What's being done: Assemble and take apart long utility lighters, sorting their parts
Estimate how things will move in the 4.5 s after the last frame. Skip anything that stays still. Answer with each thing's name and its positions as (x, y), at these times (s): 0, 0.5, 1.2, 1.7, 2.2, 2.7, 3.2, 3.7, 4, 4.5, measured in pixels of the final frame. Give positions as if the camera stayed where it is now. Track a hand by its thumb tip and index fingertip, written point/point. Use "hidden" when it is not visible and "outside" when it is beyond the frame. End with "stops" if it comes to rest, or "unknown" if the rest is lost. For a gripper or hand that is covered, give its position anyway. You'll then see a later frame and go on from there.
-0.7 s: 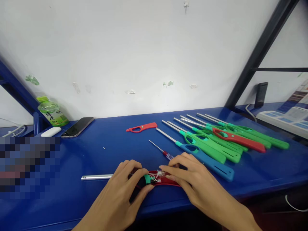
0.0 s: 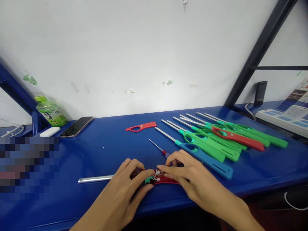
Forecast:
red utility lighter: (147, 178) (147, 178) (149, 177) (145, 178) (139, 180) (137, 181) (140, 180) (142, 180) (142, 180) (140, 182)
red lighter casing half: (142, 126) (142, 126) (142, 126) (137, 128) (135, 127) (149, 179) (148, 179) (150, 178) (151, 178) (149, 181)
left hand: (148, 182)/(160, 171) (147, 183)/(160, 174) (147, 183)/(158, 176) (148, 183)/(156, 169) (111, 159)/(119, 151) (121, 171)/(132, 161) (126, 175)/(135, 175) (125, 178)/(134, 172) (119, 176)/(124, 176) (119, 181)/(132, 171)
right hand: (173, 171)/(155, 173) (170, 173)/(156, 174) (175, 163)/(168, 163) (139, 127)/(139, 123) (139, 126)/(140, 120) (165, 183)/(156, 176) (163, 180)/(153, 175) (169, 181)/(154, 172) (164, 182)/(152, 170) (163, 187)/(151, 170)

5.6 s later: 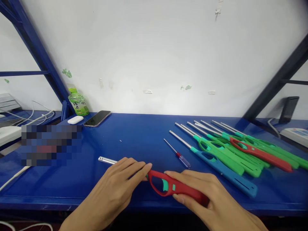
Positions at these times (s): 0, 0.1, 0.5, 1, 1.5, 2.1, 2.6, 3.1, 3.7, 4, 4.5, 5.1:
red utility lighter: (160, 182) (159, 178) (161, 177) (160, 180) (154, 169) (161, 167) (161, 167) (161, 167) (161, 167) (161, 167) (161, 167) (144, 165)
red lighter casing half: (172, 185) (171, 180) (168, 180) (165, 184) hidden hidden hidden hidden hidden hidden hidden hidden
small screwdriver: (178, 155) (178, 155) (178, 155) (178, 155) (178, 155) (180, 155) (191, 153) (252, 135) (221, 143) (222, 143) (221, 150) (193, 155)
tiny screw: (120, 141) (120, 141) (120, 141) (120, 141) (120, 141) (121, 139) (122, 135) (180, 151) (181, 157) (181, 158) (200, 161) hidden
left hand: (131, 174)/(152, 166) (136, 170)/(150, 164) (148, 180)/(156, 168) (145, 176)/(153, 175) (140, 169)/(149, 166) (123, 140)/(124, 137) (125, 135)/(122, 139) (175, 149)/(182, 152) (178, 158)/(183, 161) (177, 157)/(183, 161) (177, 160)/(189, 156) (172, 164)/(184, 162)
right hand: (177, 195)/(167, 175) (177, 188)/(171, 167) (177, 180)/(170, 173) (173, 190)/(165, 178) (175, 188)/(163, 169) (187, 165)/(177, 160) (201, 159)/(190, 152) outside/(271, 132) (249, 122)/(234, 141) (254, 121)/(238, 142) (235, 138)/(226, 139) (191, 147)/(187, 150)

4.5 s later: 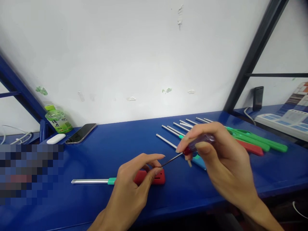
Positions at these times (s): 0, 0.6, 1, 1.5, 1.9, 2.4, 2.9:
red utility lighter: (140, 177) (125, 177) stops
small screwdriver: (186, 151) (168, 159) (164, 157) (162, 157) (166, 154) (158, 163) hidden
left hand: (157, 166)/(166, 160) (156, 170)/(167, 166) (159, 179)/(164, 171) (158, 180)/(164, 173) (158, 181)/(164, 173) (162, 186)/(165, 175) (160, 184)/(165, 173)
right hand: (193, 139)/(187, 140) (163, 152)/(160, 155) (162, 150)/(150, 148) (159, 154)/(149, 146) (162, 147)/(156, 142) (160, 156)/(146, 149) (161, 157)/(150, 149)

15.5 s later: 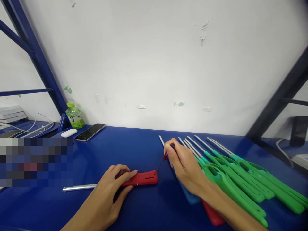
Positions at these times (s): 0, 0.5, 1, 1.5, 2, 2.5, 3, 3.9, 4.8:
small screwdriver: (165, 157) (159, 158) (159, 156) (159, 159) (159, 156) stops
right hand: (167, 144)/(165, 155) (159, 151)/(152, 148) (160, 145)/(152, 143) (156, 151)/(155, 150) (160, 146)/(152, 142) (157, 151)/(154, 148) (157, 151)/(153, 148) (159, 149)/(153, 143) (158, 151)/(156, 145)

